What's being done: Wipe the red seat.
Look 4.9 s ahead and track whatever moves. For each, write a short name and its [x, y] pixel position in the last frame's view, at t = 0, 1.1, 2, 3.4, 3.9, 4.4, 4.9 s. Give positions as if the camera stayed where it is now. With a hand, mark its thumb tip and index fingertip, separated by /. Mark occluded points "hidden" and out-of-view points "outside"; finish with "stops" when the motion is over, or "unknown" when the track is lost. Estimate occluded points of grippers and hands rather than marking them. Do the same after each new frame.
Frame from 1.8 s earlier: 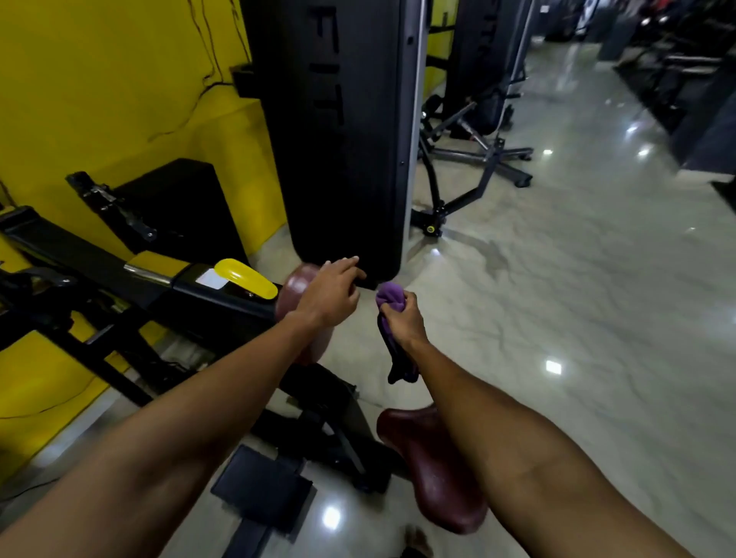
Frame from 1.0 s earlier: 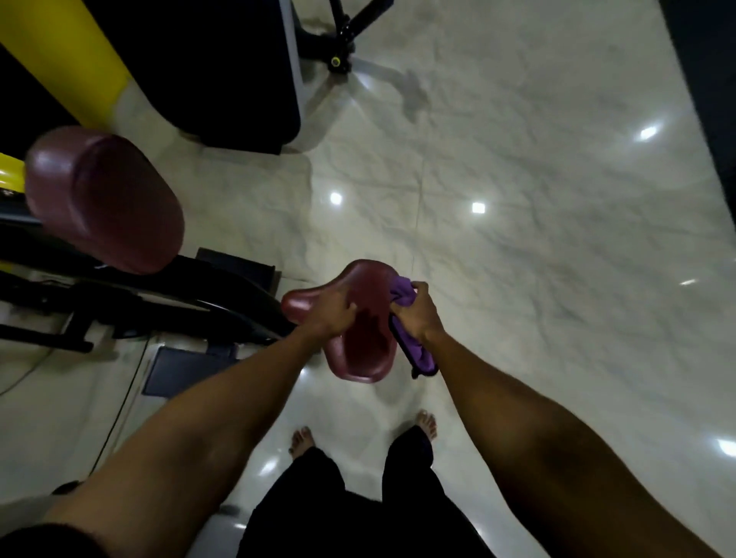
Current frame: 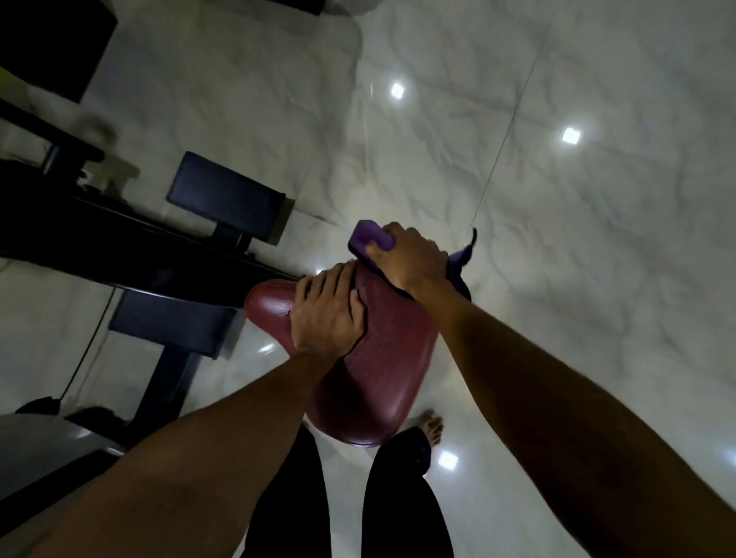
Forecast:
purple cloth with black trim: [385, 244] [419, 305] [422, 295] [410, 307] [398, 328] [387, 263] [364, 252]
left hand: [353, 292]/[345, 265] [350, 292]/[345, 264] [349, 299]/[345, 271] [330, 296]/[324, 273] [328, 293]/[326, 273] [329, 296]/[325, 276] [326, 293]/[320, 280]
right hand: [370, 244]/[389, 232] [375, 330]/[398, 299] [385, 315]/[417, 286] [360, 317]/[386, 283] [352, 356]/[370, 313] [352, 296]/[358, 258] [328, 259]/[357, 258]

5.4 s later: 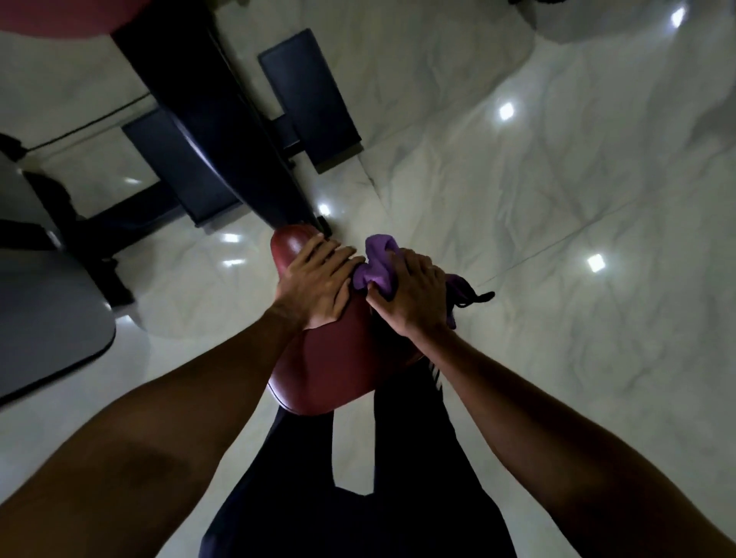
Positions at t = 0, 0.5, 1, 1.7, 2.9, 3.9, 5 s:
purple cloth with black trim: [397, 270] [387, 277] [366, 271] [336, 284] [278, 230] [274, 292] [287, 355]
left hand: [346, 278]/[351, 254] [322, 264]/[316, 230] [299, 285]/[270, 267] [292, 318]/[281, 309] [272, 320]/[272, 311] [276, 346]/[250, 345] [310, 403]/[300, 421]
right hand: [370, 283]/[392, 259] [375, 301]/[388, 261] [346, 296]/[361, 255] [329, 337]/[310, 304] [266, 243]/[286, 218] [281, 313]/[253, 300] [319, 356]/[274, 367]

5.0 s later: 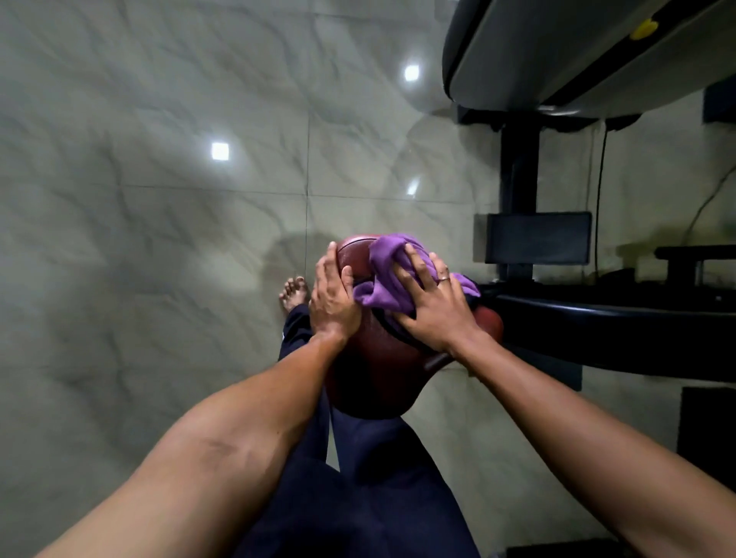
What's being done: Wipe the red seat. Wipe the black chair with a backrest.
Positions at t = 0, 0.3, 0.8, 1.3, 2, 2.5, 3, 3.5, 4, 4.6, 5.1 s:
purple cloth with black trim: [400, 276] [359, 237] [414, 264] [406, 286] [393, 288] [361, 313] [364, 245] [419, 294] [508, 404] outside outside
left hand: [346, 269]/[330, 246] [338, 268]/[329, 255] [346, 267]/[334, 244] [347, 265]/[337, 240] [312, 285]/[311, 261] [286, 289]/[287, 265] [295, 273]/[291, 246] [355, 258]/[352, 239] [480, 331]/[479, 313] outside outside
right hand: [386, 303]/[393, 256] [346, 260]/[343, 223] [386, 276]/[423, 249] [379, 321]/[400, 277] [343, 310]/[376, 270] [314, 343]/[331, 293] [349, 271]/[349, 232] [437, 319]/[438, 272] [508, 437]/[540, 405] outside outside

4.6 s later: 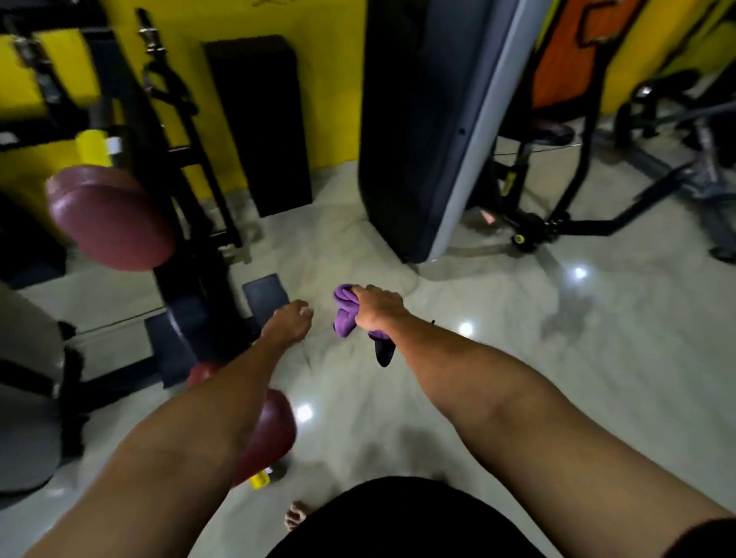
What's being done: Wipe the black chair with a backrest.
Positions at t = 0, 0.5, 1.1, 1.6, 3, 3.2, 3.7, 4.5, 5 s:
purple cloth with black trim: [354, 314] [551, 295] [626, 231] [644, 188] outside outside outside outside outside
left hand: [317, 306]/[313, 309] [511, 274]/[500, 273] [588, 211]/[578, 212] [602, 170]/[594, 172] outside outside outside outside outside
right hand: [365, 310]/[360, 287] [565, 296]/[555, 277] [635, 231]/[635, 222] [650, 188]/[651, 181] outside outside outside outside outside

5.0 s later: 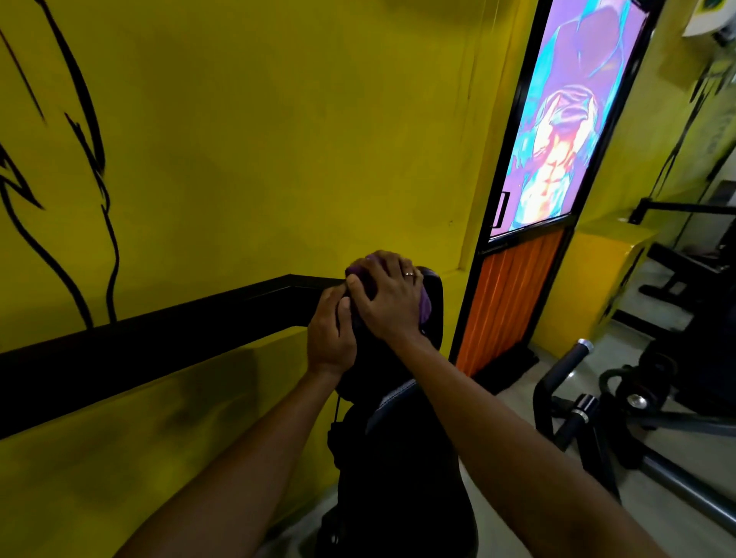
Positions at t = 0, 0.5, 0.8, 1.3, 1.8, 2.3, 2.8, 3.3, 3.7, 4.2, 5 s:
purple cloth with black trim: [389, 285] [375, 280] [418, 290] [427, 287] [428, 294] [423, 303] [425, 280] [440, 316] [412, 308] [403, 304] [420, 332]
left hand: [344, 297]/[351, 284] [343, 298]/[350, 282] [341, 298]/[350, 280] [353, 293]/[359, 281] [383, 276]/[385, 266] [383, 277]/[385, 268] [382, 277]/[387, 265] [386, 282]/[390, 266] stops
right hand: [358, 276]/[363, 266] [364, 288]/[371, 270] [411, 285]/[428, 272] [418, 286]/[437, 275] [420, 295]/[441, 284] [407, 313]/[426, 290] [404, 260]/[406, 255] [453, 312]/[453, 311] [390, 317]/[415, 294] [380, 313]/[408, 293] [400, 327]/[430, 323]

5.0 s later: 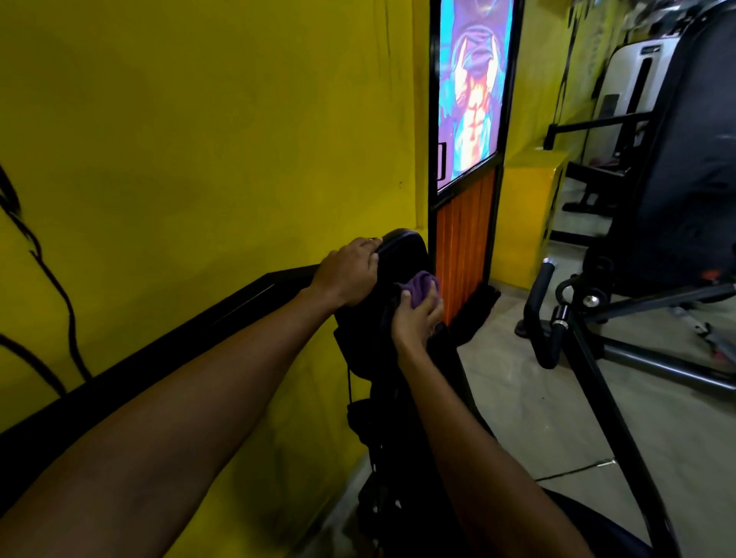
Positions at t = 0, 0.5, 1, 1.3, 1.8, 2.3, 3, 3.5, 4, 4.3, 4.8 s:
purple cloth with black trim: [419, 290] [403, 284] [382, 319] [382, 323] [438, 291] [445, 281] [438, 286] [436, 331] [432, 333] [447, 324] [441, 316]
left hand: [375, 252]/[377, 236] [375, 253]/[378, 238] [376, 253]/[378, 237] [376, 254]/[377, 237] [377, 253]/[378, 236] [377, 252]/[381, 236] [379, 254]/[371, 233] [431, 307]/[434, 281] [419, 317]/[430, 283] stops
right hand: [399, 291]/[424, 279] [378, 288]/[409, 273] [339, 353]/[394, 301] [344, 350]/[400, 308] [412, 291]/[448, 292] [425, 288]/[454, 285] [425, 313]/[447, 283] [423, 353]/[432, 322] [416, 347]/[426, 327] [430, 323]/[441, 312] [432, 318]/[438, 316]

